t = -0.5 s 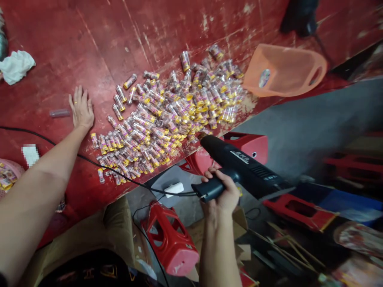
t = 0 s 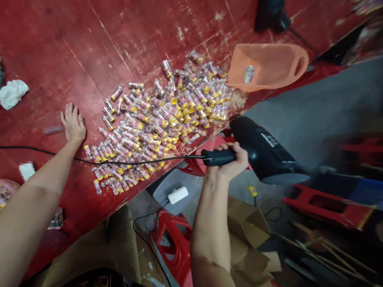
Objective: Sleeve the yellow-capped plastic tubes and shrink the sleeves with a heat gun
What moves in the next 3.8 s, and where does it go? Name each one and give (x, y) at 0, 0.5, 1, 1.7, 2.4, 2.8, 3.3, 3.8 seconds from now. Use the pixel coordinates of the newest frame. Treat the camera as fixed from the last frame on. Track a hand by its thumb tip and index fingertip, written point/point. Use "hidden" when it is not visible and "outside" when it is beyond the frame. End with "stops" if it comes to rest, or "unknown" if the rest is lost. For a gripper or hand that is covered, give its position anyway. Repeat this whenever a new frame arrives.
black heat gun: (252, 146) (280, 120) (290, 89) (277, 79) (256, 57) (242, 69) (249, 102) (225, 91)

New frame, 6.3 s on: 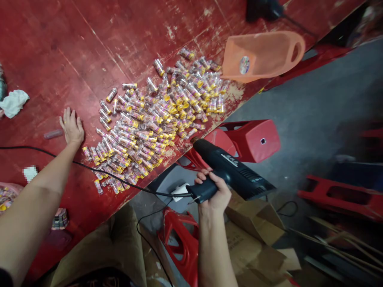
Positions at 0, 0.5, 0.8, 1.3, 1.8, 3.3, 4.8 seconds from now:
black heat gun: (229, 170) (219, 175) (204, 192) (201, 215) (211, 194) (206, 219) (161, 227)
left hand: (79, 118)/(74, 111) (79, 117)/(75, 110) (79, 116)/(74, 108) (107, 156)/(104, 133) (160, 183)/(171, 164) (137, 174)/(133, 153) (86, 183)/(89, 174)
right hand: (210, 174)/(210, 170) (200, 185)/(199, 178) (191, 207)/(188, 197) (190, 232)/(183, 218) (197, 202)/(194, 192) (193, 236)/(187, 223) (154, 251)/(150, 239)

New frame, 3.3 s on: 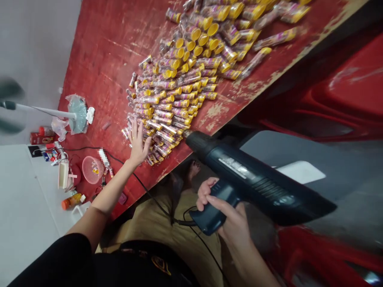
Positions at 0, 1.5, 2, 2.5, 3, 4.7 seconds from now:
black heat gun: (242, 179) (189, 195) (194, 196) (220, 189) (245, 175) (204, 158)
left hand: (151, 138)/(143, 120) (126, 155)/(131, 151) (127, 158)/(134, 154) (127, 155)/(133, 153) (125, 153)/(131, 154) (124, 148)/(127, 147)
right hand: (205, 194)/(210, 185) (172, 210)/(175, 203) (174, 210)/(179, 205) (195, 201)/(199, 194) (213, 189)/(216, 182) (177, 178)/(184, 171)

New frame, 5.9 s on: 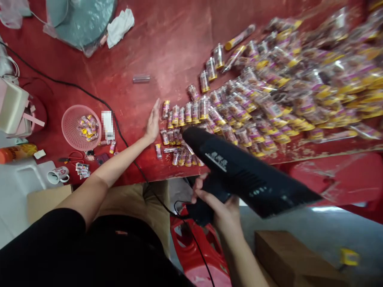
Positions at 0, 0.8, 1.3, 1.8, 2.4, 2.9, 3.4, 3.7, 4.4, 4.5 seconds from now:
black heat gun: (230, 169) (218, 196) (210, 177) (248, 205) (274, 207) (347, 201) (348, 179) (363, 187) outside (380, 169)
pile of yellow-capped plastic tubes: (257, 100) (257, 100) (257, 100) (257, 100) (258, 101) (269, 96) (276, 92) (284, 88) (290, 90) (292, 89)
left hand: (153, 105)/(162, 96) (151, 150)/(156, 144) (158, 156)/(154, 147) (171, 156)/(163, 141) (187, 144)/(188, 120) (206, 137)/(216, 108) (197, 136)/(197, 103) (213, 136)/(217, 100) (230, 101)/(241, 82) (223, 90)/(235, 74)
right hand: (193, 188)/(201, 181) (193, 219)/(197, 213) (191, 204)/(194, 199) (211, 225)/(218, 221) (224, 220)/(231, 213) (253, 203)/(268, 197) (260, 192)/(276, 185) (272, 199)/(286, 192) (287, 189)/(302, 183) (281, 186)/(295, 179)

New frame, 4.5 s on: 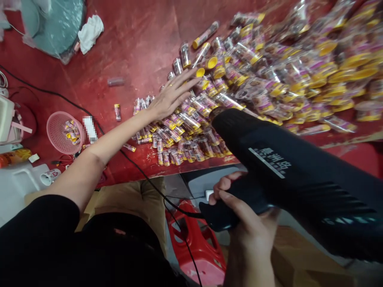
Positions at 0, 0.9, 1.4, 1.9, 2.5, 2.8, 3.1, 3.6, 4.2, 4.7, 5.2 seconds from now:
black heat gun: (284, 171) (239, 165) (205, 169) (259, 191) (248, 156) (205, 150) (188, 163) (187, 165) (275, 237) outside (309, 194)
pile of yellow-capped plastic tubes: (245, 92) (220, 91) (220, 91) (224, 92) (219, 92) (209, 91) (201, 94) (207, 91) (241, 94) (263, 87) (263, 98)
left hand: (187, 94)/(200, 77) (133, 105)/(131, 86) (130, 116)/(130, 97) (187, 135)/(205, 120) (138, 94)/(142, 74) (120, 109)/(114, 95) (129, 110)/(130, 93) (137, 105)/(139, 86) (181, 165)/(188, 148) (250, 152)/(266, 135) (238, 102)/(250, 87)
right hand: (216, 186)/(231, 180) (191, 185)/(204, 179) (166, 190)/(176, 184) (197, 201)/(213, 196) (189, 177)/(202, 168) (164, 175)/(178, 166) (155, 183)/(166, 176) (153, 185)/(165, 177) (209, 234)/(223, 228) (266, 243)/(285, 238) (235, 197)/(248, 191)

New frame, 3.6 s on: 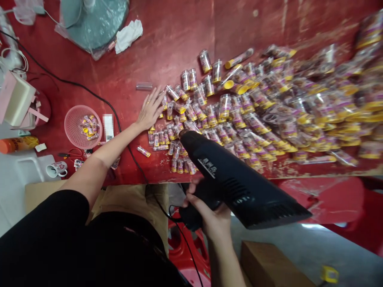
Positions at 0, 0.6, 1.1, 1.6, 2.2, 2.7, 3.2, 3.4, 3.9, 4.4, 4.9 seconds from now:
black heat gun: (223, 175) (309, 255) outside (339, 218) (355, 218) (309, 186) (296, 149) (301, 140) (376, 89) (310, 77) (296, 29)
pile of yellow-capped plastic tubes: (254, 108) (281, 115) (296, 111) (296, 122) (299, 111) (293, 105) (273, 100) (262, 96) (247, 97) (255, 103) (234, 106)
left hand: (163, 109)/(167, 90) (200, 174)/(213, 158) (272, 171)/(288, 156) (269, 122)/(279, 109) (239, 132)/(251, 108) (206, 79)/(212, 67) (199, 104)/(205, 86) (197, 78)/(201, 63) (213, 95)/(225, 77) (178, 69)/(186, 55) (172, 45)/(173, 30)
right hand: (183, 191)/(192, 184) (237, 246)/(249, 241) (294, 260)/(311, 257) (262, 213)/(274, 208) (264, 210)/(277, 205) (243, 193)/(251, 183) (227, 165)/(237, 158) (228, 160)/(240, 151) (255, 129)/(274, 120) (237, 109)/(251, 104) (226, 84)/(237, 78)

